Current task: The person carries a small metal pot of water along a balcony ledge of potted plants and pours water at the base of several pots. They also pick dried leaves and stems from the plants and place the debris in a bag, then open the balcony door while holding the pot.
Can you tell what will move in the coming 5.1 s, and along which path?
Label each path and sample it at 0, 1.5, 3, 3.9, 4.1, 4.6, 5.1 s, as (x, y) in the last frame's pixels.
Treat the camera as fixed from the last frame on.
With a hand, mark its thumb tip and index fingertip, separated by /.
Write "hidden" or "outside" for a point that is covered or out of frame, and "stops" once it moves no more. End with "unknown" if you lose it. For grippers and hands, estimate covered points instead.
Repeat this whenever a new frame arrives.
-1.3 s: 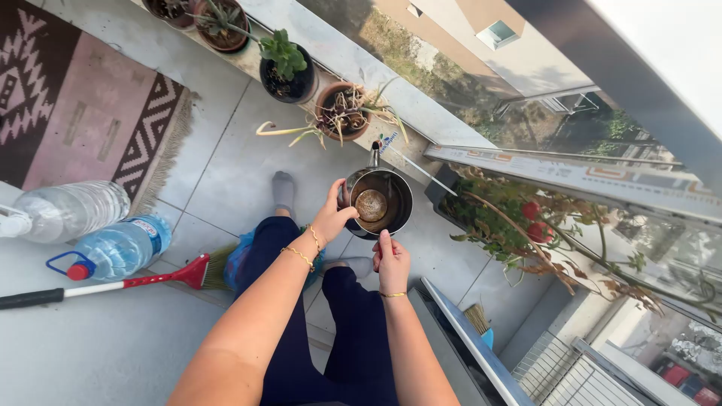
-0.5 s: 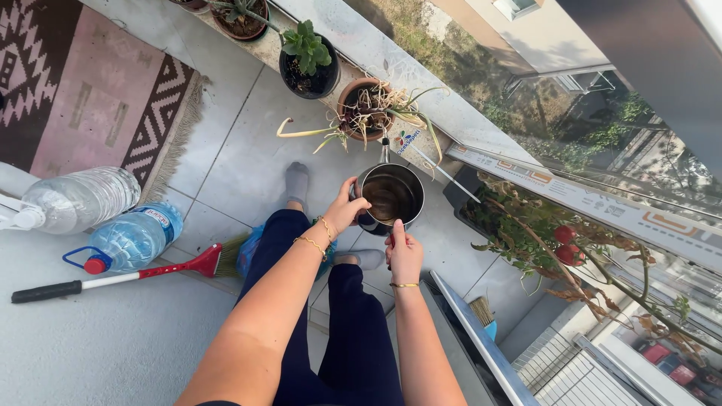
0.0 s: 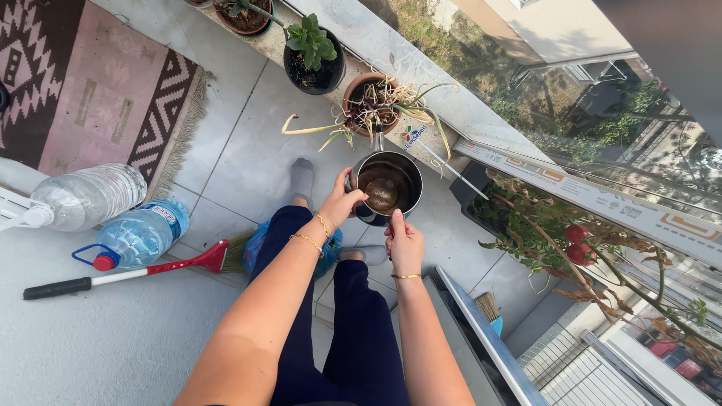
small steel teapot: (387, 186) (382, 197) (312, 240) (239, 241) (223, 239) (137, 169) (152, 97)
left hand: (364, 195)/(352, 167) (358, 206)/(346, 176) (269, 236)/(290, 172) (194, 224)/(242, 156) (173, 219)/(232, 155) (93, 128)/(175, 91) (113, 66)/(173, 39)
right hand: (399, 210)/(388, 234) (393, 226)/(382, 247) (297, 300)/(268, 311) (185, 311)/(166, 305) (160, 312)/(143, 302) (47, 219)/(29, 205) (86, 128)/(67, 120)

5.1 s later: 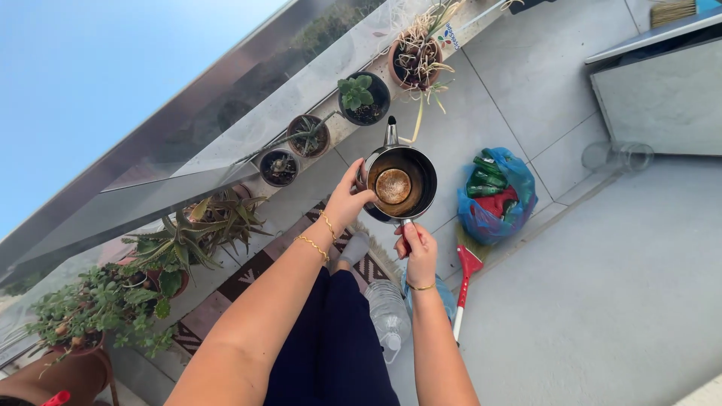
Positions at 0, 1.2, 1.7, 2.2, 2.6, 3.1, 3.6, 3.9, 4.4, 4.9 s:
small steel teapot: (399, 184) (384, 180) (376, 189) (375, 182) (386, 174) (387, 157) (388, 149) (388, 150) (393, 159) (406, 145)
left hand: (374, 197)/(363, 161) (363, 195)/(355, 161) (358, 202)/(350, 171) (358, 195)/(348, 165) (365, 184)/(347, 164) (375, 162)/(363, 148) (380, 159)/(365, 143) (381, 159)/(365, 144) (390, 168)/(374, 152) (405, 154)/(389, 136)
right hand: (409, 224)/(398, 235) (396, 208)/(381, 220) (378, 214)/(375, 225) (380, 206)/(377, 219) (392, 195)/(388, 207) (393, 176)/(391, 193) (393, 166)/(392, 183) (393, 168)/(394, 185) (399, 176)/(398, 194) (411, 161)/(408, 180)

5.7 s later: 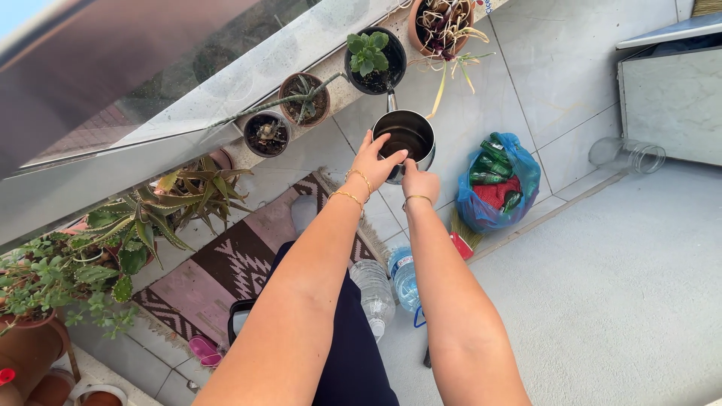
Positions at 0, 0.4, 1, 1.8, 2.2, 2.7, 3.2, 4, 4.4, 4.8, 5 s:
small steel teapot: (404, 142) (389, 139) (384, 154) (347, 179) (344, 176) (345, 174) (343, 181) (326, 176) (338, 168) (345, 188) (338, 195)
left hand: (404, 155)/(388, 134) (388, 154)/(352, 120) (377, 170)/(351, 139) (322, 187)/(312, 167) (317, 185)/(308, 166) (318, 180)/(310, 163) (317, 185)/(310, 168) (300, 185)/(291, 166) (311, 174)/(304, 155) (319, 194)/(311, 175) (312, 207)/(302, 186)
right hand: (408, 159)/(404, 181) (394, 156)/(397, 178) (391, 178)/(386, 197) (358, 200)/(358, 219) (352, 194)/(357, 215) (350, 191)/(357, 214) (348, 196)/(355, 219) (332, 191)/(342, 215) (346, 183)/(352, 208) (353, 204)/(356, 228) (352, 214)/(354, 235)

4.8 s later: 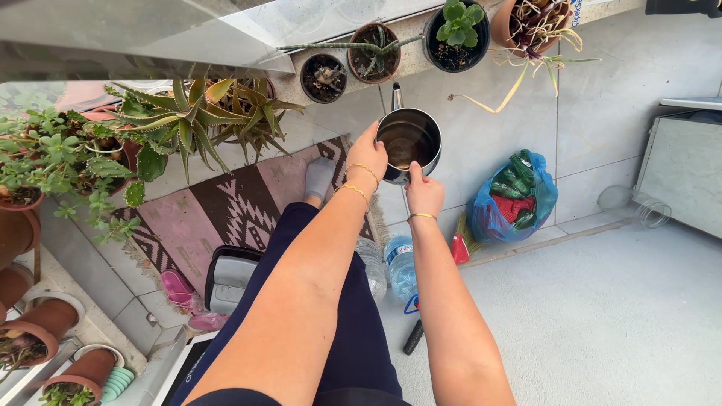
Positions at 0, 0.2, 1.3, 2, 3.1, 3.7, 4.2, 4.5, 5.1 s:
small steel teapot: (408, 143) (401, 148) (335, 189) (326, 174) (321, 163) (336, 155) (336, 172) (331, 176) (304, 206)
left hand: (379, 142)/(375, 121) (373, 152)/(368, 128) (306, 194)/(304, 169) (298, 176)/(294, 154) (293, 161)/(289, 143) (306, 148)/(304, 131) (309, 168)/(306, 151) (302, 177)/(298, 155) (269, 222)/(258, 196)
right hand: (413, 161)/(406, 188) (408, 171)/(402, 194) (342, 213)/(335, 230) (330, 197)/(328, 217) (324, 178)/(326, 205) (339, 170)/(337, 198) (340, 188)/(338, 213) (339, 198)/(332, 219) (326, 228)/(321, 245)

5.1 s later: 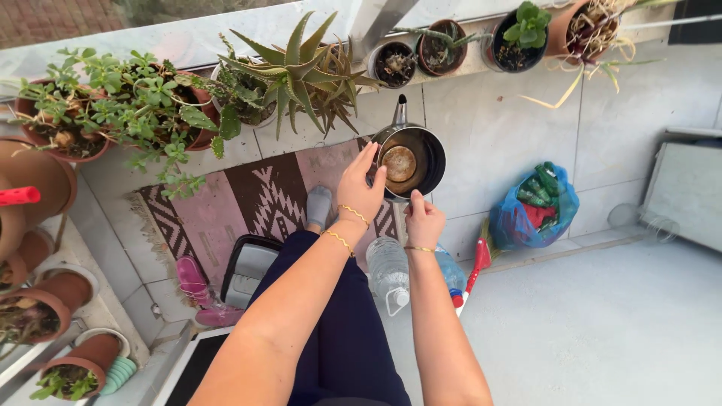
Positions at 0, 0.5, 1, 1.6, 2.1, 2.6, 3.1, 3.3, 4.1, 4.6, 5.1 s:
small steel teapot: (408, 161) (367, 165) (337, 179) (345, 170) (358, 150) (366, 144) (369, 152) (368, 152) (369, 149) (367, 151) (337, 187)
left hand: (382, 169)/(376, 143) (338, 180)/(326, 155) (308, 191)/(297, 167) (315, 176)/(307, 154) (331, 156)/(321, 139) (339, 150)/(329, 134) (343, 158)/(332, 142) (343, 158)/(331, 142) (343, 153)/(332, 138) (342, 156)/(331, 139) (307, 201)/(294, 177)
right hand: (416, 190)/(407, 208) (385, 191)/(379, 210) (354, 204)/(349, 225) (357, 191)/(355, 215) (366, 166)/(374, 195) (372, 157)/(380, 187) (375, 165)/(382, 192) (374, 165)/(382, 194) (375, 160)/(383, 190) (375, 164)/(379, 192) (357, 213)/(354, 234)

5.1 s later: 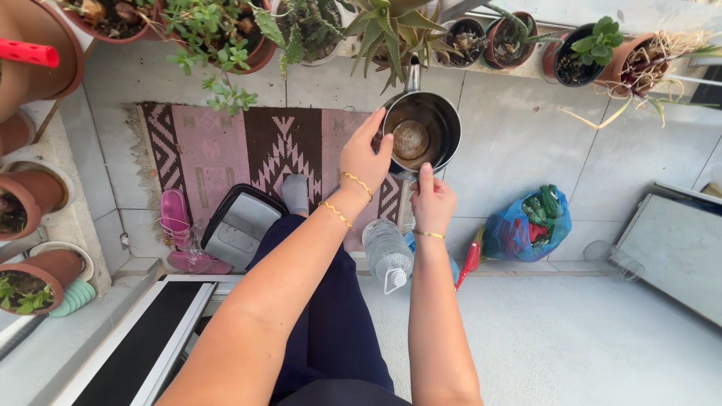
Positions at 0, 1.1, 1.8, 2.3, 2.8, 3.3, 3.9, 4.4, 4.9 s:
small steel teapot: (420, 132) (311, 122) (331, 111) (326, 113) (314, 97) (313, 82) (308, 75) (307, 88) (312, 90)
left hand: (390, 136)/(382, 108) (298, 134)/(274, 106) (314, 118)/(296, 96) (309, 120)/(289, 100) (297, 106)/(277, 88) (295, 92)/(275, 73) (291, 79)/(270, 60) (294, 100)/(273, 86) (297, 97)/(272, 79)
right hand: (428, 166)/(415, 188) (323, 142)/(320, 173) (340, 122)/(336, 152) (333, 122)/(330, 151) (319, 105)/(320, 135) (318, 91)/(322, 127) (318, 84)/(316, 118) (311, 96)/(317, 131) (324, 100)/(322, 133)

